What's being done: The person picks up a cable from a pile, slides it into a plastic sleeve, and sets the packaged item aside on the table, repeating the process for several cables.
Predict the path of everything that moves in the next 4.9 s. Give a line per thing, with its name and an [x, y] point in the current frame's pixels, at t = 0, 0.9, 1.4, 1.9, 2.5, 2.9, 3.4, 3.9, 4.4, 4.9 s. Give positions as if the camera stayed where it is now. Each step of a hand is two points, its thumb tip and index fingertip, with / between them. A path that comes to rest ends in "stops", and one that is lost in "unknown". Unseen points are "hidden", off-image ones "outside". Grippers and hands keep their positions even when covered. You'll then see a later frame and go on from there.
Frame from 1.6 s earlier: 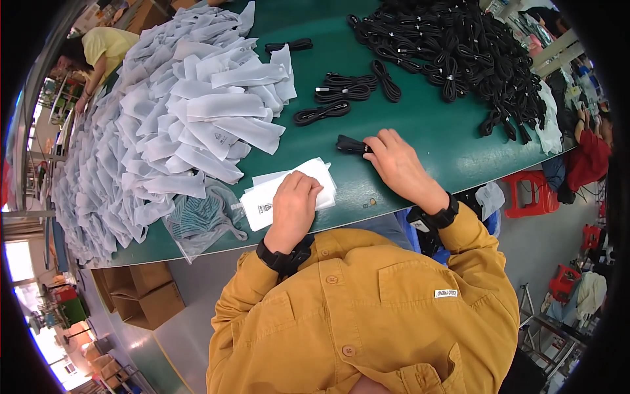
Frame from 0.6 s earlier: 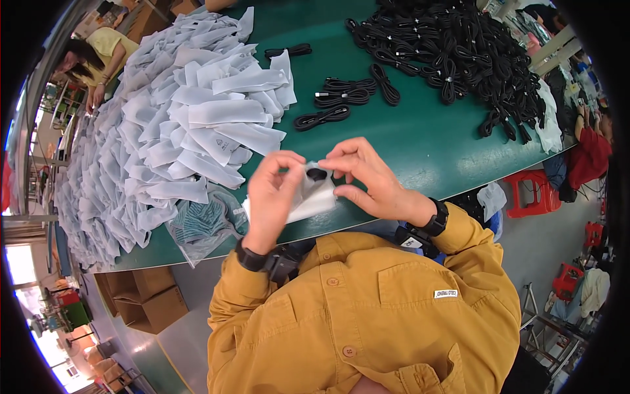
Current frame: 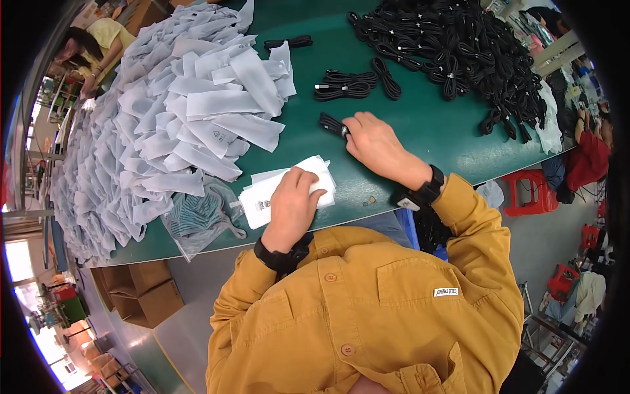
coiled black cable: [340, 129] [350, 187] hidden hidden hidden hidden hidden hidden hidden hidden
coiled black cable: [343, 92] [343, 92] [343, 92] [354, 127] [350, 155] [347, 183] [346, 176] hidden hidden hidden
coiled black cable: [386, 78] [386, 78] [386, 78] [386, 78] [386, 78] [386, 78] [386, 78] [386, 78] [382, 114] [348, 185]
frosted plastic sleeve: [285, 193] [296, 177] [277, 132] [254, 144] [227, 159] stops
frosted plastic sleeve: hidden hidden hidden hidden [287, 193] [286, 192] [294, 174] [237, 119] [238, 126] [238, 126]
left hand: [318, 187]/[314, 182] [320, 189]/[319, 186] [237, 121]/[251, 114] [216, 129]/[211, 113] [314, 187]/[310, 185] [312, 183]/[309, 182] [316, 181]/[314, 178] [189, 115]/[203, 102] [317, 189]/[313, 184] [312, 185]/[310, 184]
right hand: [349, 139]/[343, 120] [348, 191]/[338, 179] [350, 137]/[340, 115] [364, 146]/[351, 122] [367, 165]/[352, 150] [359, 191]/[348, 173] [349, 176]/[343, 164] [372, 103]/[366, 81] [393, 124]/[393, 112] [360, 186]/[352, 177]

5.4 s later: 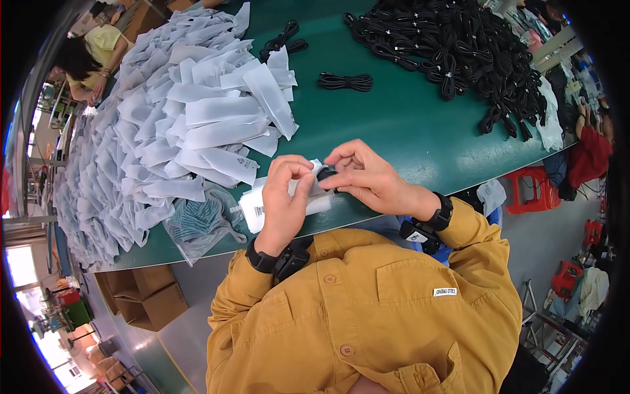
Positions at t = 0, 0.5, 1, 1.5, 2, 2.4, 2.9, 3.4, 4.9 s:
coiled black cable: [345, 82] [348, 81] [364, 136] [343, 184] [353, 192] [354, 192] [355, 197] [319, 180] hidden
coiled black cable: [288, 47] [288, 47] [288, 47] [288, 47] [288, 47] [288, 47] [288, 47] [288, 47] [298, 66]
coiled black cable: [282, 38] [282, 38] [282, 38] [282, 38] [282, 38] [282, 38] [282, 38] [282, 38] [298, 61]
frosted plastic sleeve: [301, 185] [238, 86] [238, 86] [238, 86] [238, 86] [238, 86] [238, 86] [238, 86] hidden
frosted plastic sleeve: hidden [291, 194] [285, 197] [284, 197] [291, 202] [299, 206] [296, 210] [311, 185] hidden
left hand: [311, 173]/[307, 175] [272, 165]/[268, 153] [312, 191]/[309, 189] [308, 187]/[305, 185] [315, 194]/[315, 192] [310, 194]/[308, 192] [318, 203]/[316, 201] [302, 164]/[303, 168] [258, 136]/[268, 109]
right hand: [341, 186]/[325, 179] [365, 97]/[354, 78] [376, 126]/[369, 114] [362, 184]/[354, 173] [357, 168]/[357, 186] [360, 169]/[360, 186] [358, 177]/[359, 192] [339, 188]/[335, 178] [303, 67]/[306, 57]

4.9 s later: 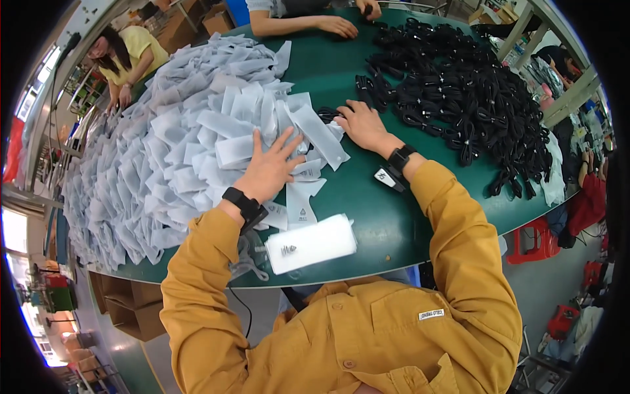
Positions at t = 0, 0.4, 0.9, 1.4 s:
coiled black cable: [332, 118] [357, 141] [391, 178] [378, 216]
coiled black cable: [332, 112] [357, 135] [396, 166] [398, 169]
left hand: [287, 181]/[301, 157] [313, 227]/[309, 217] [315, 259]/[314, 247] [333, 235]/[327, 231]
right hand: [337, 121]/[339, 110] [359, 148]/[366, 133] [397, 190]/[402, 174] [386, 227]/[386, 215]

